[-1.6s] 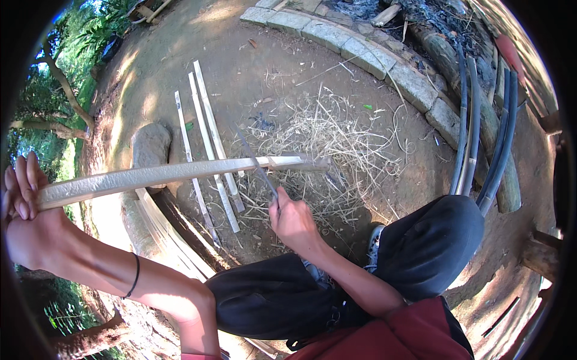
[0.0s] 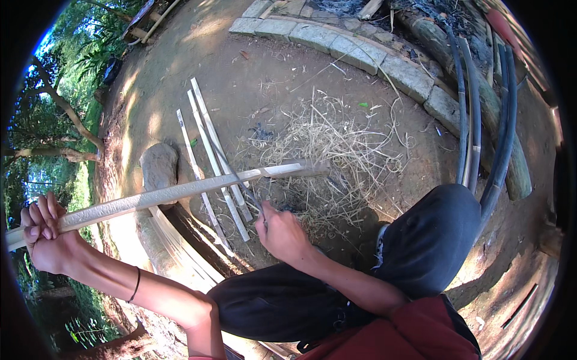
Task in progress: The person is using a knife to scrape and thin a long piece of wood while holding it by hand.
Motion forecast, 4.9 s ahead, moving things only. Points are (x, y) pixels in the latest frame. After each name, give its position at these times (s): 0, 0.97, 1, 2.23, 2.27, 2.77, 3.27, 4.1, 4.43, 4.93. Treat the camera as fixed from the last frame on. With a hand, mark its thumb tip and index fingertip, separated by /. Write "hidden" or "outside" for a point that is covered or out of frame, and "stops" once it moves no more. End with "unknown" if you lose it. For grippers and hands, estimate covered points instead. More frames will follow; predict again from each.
long split bamboo strip: (167, 193) (165, 193) (166, 195) (140, 201) (140, 202) (167, 194) (187, 192) (179, 191) stops
large knife with wooden handle: (251, 196) (265, 175) (264, 176) (275, 166) (273, 167) (257, 173) (275, 179) (292, 174) (296, 176) (284, 175)
left hand: (38, 232)/(37, 239) (38, 233)/(36, 238) (39, 232)/(37, 237) (41, 215)/(43, 227) (40, 215)/(43, 228) (31, 226)/(37, 220) (31, 230)/(31, 232) stops
right hand: (264, 217)/(268, 210) (277, 211)/(282, 207) (279, 211)/(284, 206) (284, 196)/(288, 191) (282, 196)/(287, 192) (269, 204)/(273, 200) (282, 201)/(287, 198) (294, 196)/(298, 194) (297, 196)/(302, 195) (294, 200)/(299, 201)

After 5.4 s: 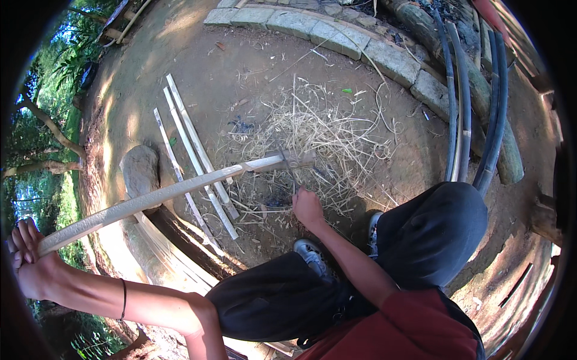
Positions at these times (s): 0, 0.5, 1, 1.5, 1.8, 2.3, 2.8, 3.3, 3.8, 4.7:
long split bamboo strip: (162, 194) (127, 198) (45, 212) hidden (75, 30) outside hidden outside outside (187, 154)
large knife with wooden handle: (288, 169) (295, 172) (306, 152) outside (195, 13) (226, 12) (224, 18) outside outside (348, 70)
right hand: (295, 195)/(300, 195) (298, 197)/(303, 197) (312, 180)/(316, 186) (228, 63)/(264, 59) (174, 90)/(208, 67) (205, 82)/(235, 61) (205, 101)/(231, 70) (224, 58)/(257, 37) outside (305, 66)/(318, 75)

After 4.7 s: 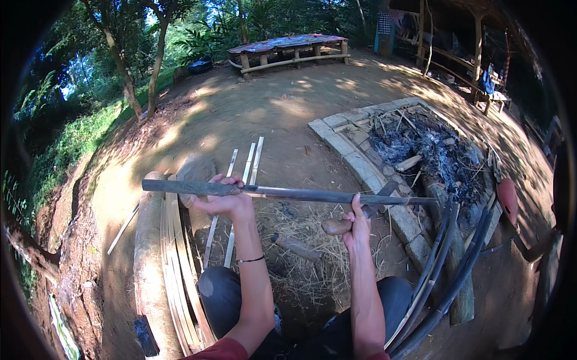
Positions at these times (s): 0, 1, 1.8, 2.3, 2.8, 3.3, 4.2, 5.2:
long split bamboo strip: (290, 193) (278, 189) (236, 152) (246, 164) (238, 184) (233, 188) (234, 188) (245, 183)
large knife with wooden handle: (371, 207) (340, 233) (300, 274) (278, 203) (274, 205) (286, 212) (291, 218) (300, 221)
left hand: (190, 195)/(216, 181) (171, 189)/(191, 175) (188, 96)/(211, 127) (192, 110)/(219, 136) (181, 124)/(180, 134) (161, 112)/(175, 116) (164, 100)/(165, 118) (179, 91)/(186, 118)
right hand: (356, 196)/(358, 203) (337, 227)/(328, 235) (301, 298)/(294, 297) (277, 239)/(289, 210) (274, 243)/(285, 217) (279, 242)/(290, 220) (284, 244)/(294, 224) (293, 244)/(301, 227)

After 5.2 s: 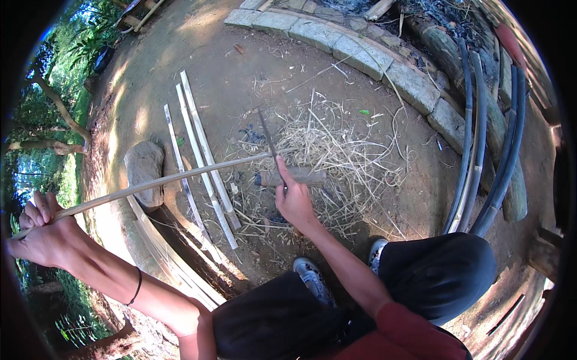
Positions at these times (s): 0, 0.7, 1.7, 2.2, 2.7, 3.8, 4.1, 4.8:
long split bamboo strip: (153, 184) (156, 180) (138, 178) (145, 181) (145, 180) (103, 188) (91, 200) hidden
large knife with wooden handle: (273, 153) (290, 161) (295, 154) (290, 158) (297, 157) (282, 160) (291, 158) (326, 114)
right hand: (281, 190)/(279, 161) (291, 192)/(291, 165) (296, 184)/(297, 159) (292, 187)/(292, 159) (302, 184)/(302, 160) (289, 197)/(288, 168) (298, 191)/(299, 165) (310, 153)/(312, 130)

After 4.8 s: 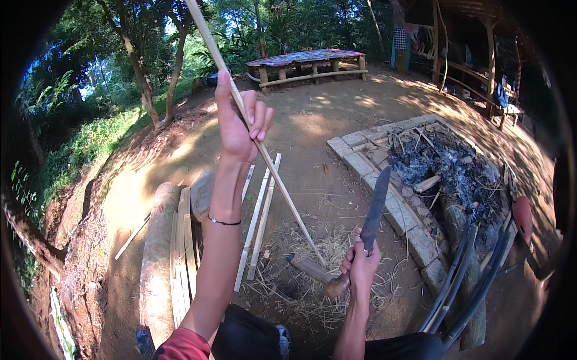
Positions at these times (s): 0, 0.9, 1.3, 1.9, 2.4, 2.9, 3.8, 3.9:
long split bamboo strip: (253, 135) (317, 177) (332, 188) (335, 196) (324, 198) (334, 193) (344, 192) (345, 192)
large knife with wooden handle: (371, 227) (356, 219) (358, 221) (364, 223) (357, 227) (366, 230) stops
left hand: (213, 77)/(242, 122) (247, 95)/(314, 110) (319, 219)/(319, 214) (310, 227)/(309, 227) (330, 208)/(330, 206) (337, 213)/(335, 208) (326, 207)/(331, 203) (321, 208)/(326, 205)
right hand: (356, 239)/(360, 232) (313, 243)/(336, 235) (317, 242)/(339, 236) (324, 240)/(344, 237) (317, 246)/(338, 242) (324, 244)/(346, 242) (328, 242)/(346, 237) (331, 239)/(349, 235)

